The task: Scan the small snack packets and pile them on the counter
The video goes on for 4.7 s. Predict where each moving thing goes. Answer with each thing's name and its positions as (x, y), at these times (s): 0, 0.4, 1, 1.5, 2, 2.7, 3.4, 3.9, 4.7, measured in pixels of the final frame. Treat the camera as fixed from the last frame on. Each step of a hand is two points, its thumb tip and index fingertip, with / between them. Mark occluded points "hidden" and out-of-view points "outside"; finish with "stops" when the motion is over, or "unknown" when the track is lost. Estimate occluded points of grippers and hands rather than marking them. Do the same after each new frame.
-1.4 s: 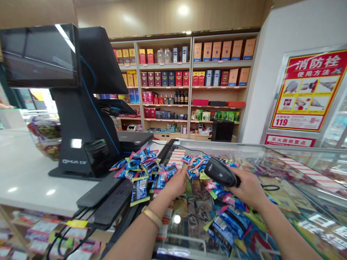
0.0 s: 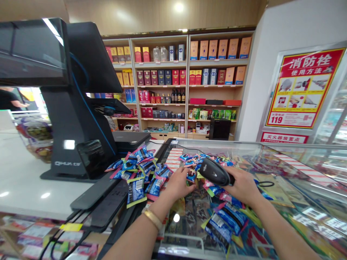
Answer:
blue snack packet with pink edges: (191, 176) (189, 171) (184, 163) (183, 163) (180, 162) (155, 170) stops
blue snack packet with pink edges: hidden hidden hidden hidden hidden (186, 162) (182, 158) (178, 159) (178, 161)
left hand: (193, 186)/(192, 174) (189, 179)/(194, 171) (180, 162)/(181, 161) (181, 163)/(180, 162) (178, 159)/(178, 158) (180, 172)/(183, 166) (185, 167)/(180, 157) (180, 165)/(177, 159) (181, 166)/(178, 161)

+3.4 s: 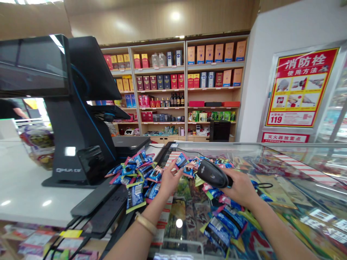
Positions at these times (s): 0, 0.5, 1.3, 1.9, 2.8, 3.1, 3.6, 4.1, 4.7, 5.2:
black handheld barcode scanner: (214, 174) (212, 176) (212, 176) (214, 173) (215, 173) (215, 173) (215, 172) (212, 177) (207, 186) (208, 184)
blue snack packet with pink edges: (181, 161) (177, 162) (177, 164) (168, 168) (155, 174) (155, 174) (155, 174) hidden hidden hidden
blue snack packet with pink edges: hidden (188, 171) (188, 171) (188, 171) (188, 171) (190, 169) (188, 167) (177, 164) (181, 175) (181, 172)
left hand: (184, 170)/(179, 160) (179, 168)/(175, 163) (180, 169)/(177, 165) (165, 172)/(168, 168) (183, 183)/(189, 170) (187, 183)/(191, 177) (184, 176)/(188, 163) (175, 162)/(174, 156) (180, 165)/(186, 167) (178, 164)/(184, 162)
right hand: (220, 183)/(215, 173) (217, 184)/(211, 177) (217, 184)/(213, 179) (220, 183)/(214, 174) (220, 181)/(215, 171) (220, 182)/(215, 172) (220, 182)/(215, 173) (219, 185)/(212, 176) (214, 194)/(207, 186) (218, 192)/(208, 183)

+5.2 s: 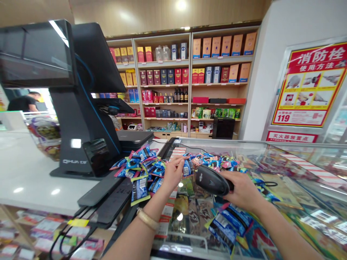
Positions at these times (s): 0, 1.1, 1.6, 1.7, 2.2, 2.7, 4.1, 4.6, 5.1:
black handheld barcode scanner: (213, 181) (225, 166) (225, 163) (226, 162) (225, 162) (226, 162) (225, 168) (227, 166) (226, 165)
blue snack packet with pink edges: hidden (189, 156) (195, 158) (195, 159) (204, 167) (192, 166) (175, 153) hidden hidden
left hand: (183, 160)/(189, 158) (169, 160)/(171, 150) (190, 152)/(190, 147) (191, 152)/(191, 148) (206, 159)/(205, 163) (193, 169)/(194, 164) (177, 156)/(178, 147) (176, 158)/(177, 148) (195, 198)/(208, 180)
right hand: (222, 189)/(213, 180) (231, 175)/(227, 164) (231, 172)/(227, 164) (232, 172)/(228, 162) (232, 172)/(228, 161) (232, 172)/(227, 161) (231, 176)/(225, 167) stops

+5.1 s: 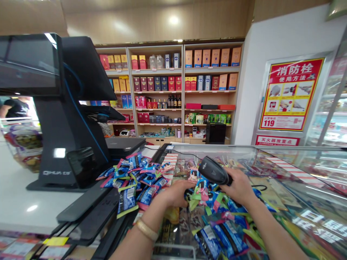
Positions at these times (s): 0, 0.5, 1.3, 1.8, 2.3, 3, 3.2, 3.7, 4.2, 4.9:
blue snack packet with green edges: (191, 196) (185, 192) (180, 164) (180, 163) (152, 163) hidden hidden hidden hidden hidden
blue snack packet with pink and green edges: hidden hidden hidden hidden hidden (199, 195) (195, 189) (182, 167) (183, 166) (154, 156)
left hand: (186, 206)/(199, 187) (187, 184)/(191, 179) (177, 163)/(181, 164) (179, 163)/(180, 163) (157, 165)/(153, 162) (196, 206)/(206, 188) (195, 195)/(201, 183) (187, 169)/(182, 166) (184, 166)/(180, 165) (158, 159)/(158, 151)
right hand: (221, 180)/(216, 171) (221, 179)/(216, 170) (218, 182)/(213, 174) (217, 183)/(212, 175) (220, 182)/(214, 173) (221, 180)/(215, 170) (221, 180)/(216, 169) (220, 182)/(214, 171) (219, 185)/(211, 177) (220, 182)/(213, 174)

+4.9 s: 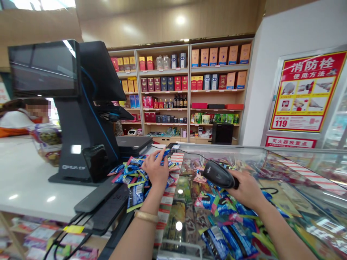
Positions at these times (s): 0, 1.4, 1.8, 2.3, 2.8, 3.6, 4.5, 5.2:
black handheld barcode scanner: (220, 175) (224, 171) (218, 178) (215, 182) (217, 179) (225, 169) (226, 167) (219, 176)
blue snack packet with pink edges: hidden (194, 172) (185, 167) (185, 167) (185, 164) hidden hidden hidden
blue snack packet with green edges: hidden hidden hidden hidden hidden hidden (206, 193) (189, 168)
left hand: (165, 157)/(165, 150) (194, 165)/(200, 171) (184, 159)/(189, 166) (184, 159)/(187, 166) (189, 163)/(188, 159) (175, 164)/(176, 155) (214, 203)/(210, 193) (194, 172)/(189, 165)
right hand: (227, 183)/(221, 174) (230, 181)/(225, 172) (225, 186)/(217, 178) (221, 191)/(213, 181) (224, 188)/(216, 178) (230, 178)/(227, 169) (230, 177)/(227, 166) (225, 186)/(220, 181)

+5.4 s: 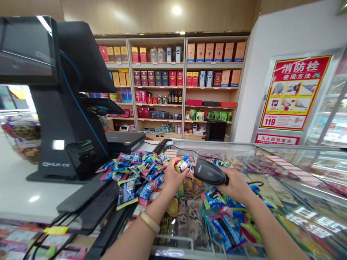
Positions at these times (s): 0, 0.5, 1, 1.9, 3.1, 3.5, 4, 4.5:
black handheld barcode scanner: (210, 172) (212, 171) (213, 170) (218, 162) (211, 172) (211, 170) (214, 169) (218, 164)
blue snack packet with green edges: (183, 165) (165, 155) (148, 156) hidden hidden hidden hidden hidden
blue snack packet with pink edges: hidden hidden hidden (214, 202) (182, 162) (183, 163) (141, 152) hidden
left hand: (187, 169)/(182, 161) (167, 162)/(173, 152) (152, 160)/(154, 153) (215, 219)/(219, 193) (178, 160)/(181, 160) (180, 160)/(182, 160) (146, 154)/(148, 145) (169, 157)/(169, 146)
right hand: (216, 182)/(211, 178) (217, 179)/(212, 172) (219, 179)/(213, 172) (222, 172)/(220, 163) (216, 179)/(213, 174) (216, 179)/(212, 174) (220, 178)/(215, 170) (221, 173)/(219, 165)

